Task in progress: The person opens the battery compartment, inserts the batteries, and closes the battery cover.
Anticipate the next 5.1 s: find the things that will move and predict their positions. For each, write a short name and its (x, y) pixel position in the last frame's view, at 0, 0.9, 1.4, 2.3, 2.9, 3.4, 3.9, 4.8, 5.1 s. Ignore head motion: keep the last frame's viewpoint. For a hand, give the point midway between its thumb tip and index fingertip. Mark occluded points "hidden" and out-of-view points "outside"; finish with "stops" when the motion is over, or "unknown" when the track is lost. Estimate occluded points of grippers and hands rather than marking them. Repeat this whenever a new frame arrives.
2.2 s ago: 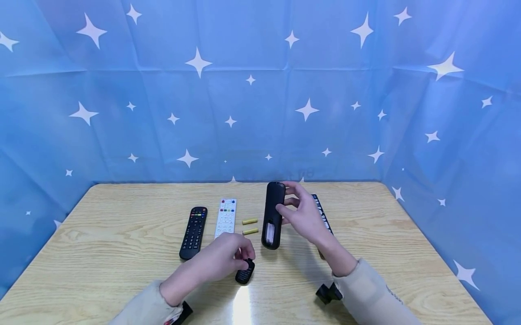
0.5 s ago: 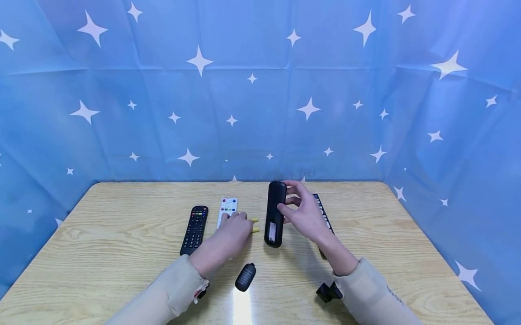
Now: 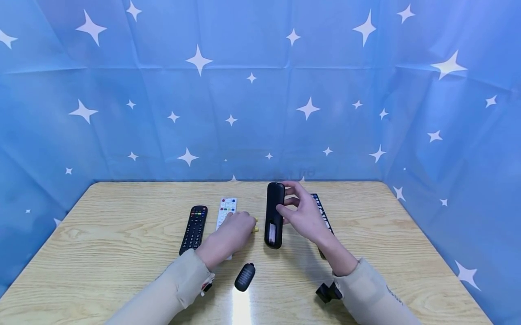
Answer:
yellow battery: (255, 230) (253, 230) (256, 231) (262, 231) (264, 232) (267, 233) (269, 233) stops
left hand: (255, 232) (256, 233) (261, 234) (268, 237) (269, 239) (273, 238) (275, 238) (275, 226) (277, 225)

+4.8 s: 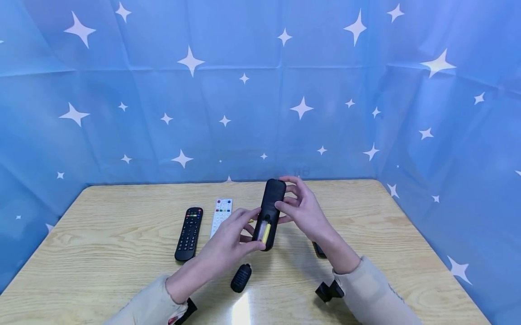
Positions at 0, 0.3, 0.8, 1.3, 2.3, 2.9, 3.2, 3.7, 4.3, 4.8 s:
left hand: (270, 226) (271, 225) (270, 224) (266, 224) (257, 222) (254, 223) (255, 224) (257, 223) (258, 227) (257, 222)

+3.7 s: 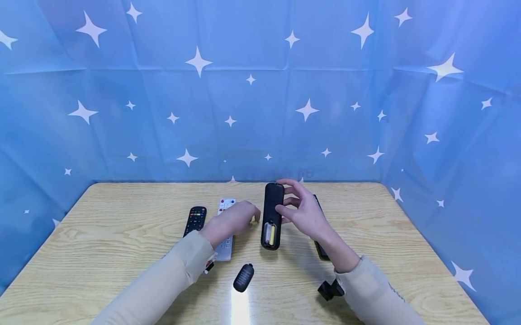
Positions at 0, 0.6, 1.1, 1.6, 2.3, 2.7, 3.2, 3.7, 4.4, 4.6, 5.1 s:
black remote control: (273, 216) (273, 216) (272, 216) (271, 215) (268, 214) (268, 214) (267, 213) (266, 214) (264, 215) stops
yellow battery: (273, 235) (273, 235) (272, 235) (271, 234) (267, 233) (267, 234) (266, 234) (265, 234) (264, 236) stops
yellow battery: (252, 219) (252, 220) (251, 220) (253, 218) (262, 230) (262, 231) (262, 231) (260, 233) (259, 235) stops
left hand: (260, 223) (261, 227) (260, 222) (261, 219) (271, 227) (271, 227) (269, 219) (269, 217) (268, 220) (268, 222) (266, 224)

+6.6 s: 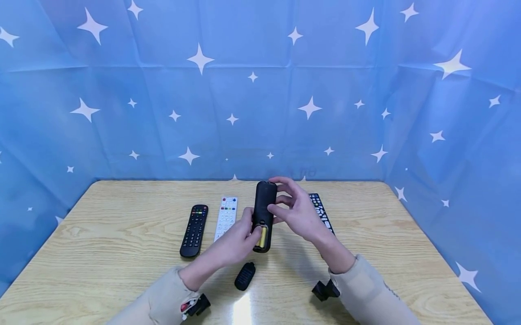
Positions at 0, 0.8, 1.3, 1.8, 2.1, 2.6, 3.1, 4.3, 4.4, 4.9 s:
black remote control: (264, 217) (269, 214) (273, 213) (274, 214) (274, 214) (272, 214) (272, 215) (266, 216) stops
black battery cover: (245, 276) (245, 276) (245, 277) (247, 278) (246, 281) (249, 273) (256, 258) (263, 238) stops
yellow battery: (264, 237) (269, 234) (273, 232) (273, 233) (274, 233) (273, 233) (272, 234) hidden hidden hidden
yellow battery: (259, 238) (264, 233) (268, 231) (268, 232) (269, 232) (268, 232) (267, 233) hidden hidden hidden
left hand: (268, 220) (262, 227) (260, 266) (256, 282) (257, 280) (260, 268) (267, 252) (270, 233) stops

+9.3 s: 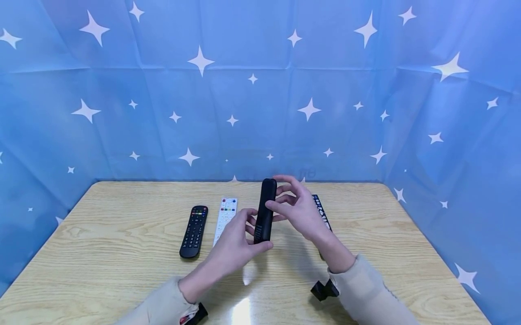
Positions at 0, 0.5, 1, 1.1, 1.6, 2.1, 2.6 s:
black remote control: (265, 212) (263, 212) (265, 214) (267, 214) (276, 220) (285, 227) (290, 232)
left hand: (273, 228) (272, 226) (275, 226) (275, 227) (267, 235) (262, 237) (256, 238)
right hand: (276, 190) (270, 195) (270, 196) (271, 196) (276, 202) (284, 209) (288, 218)

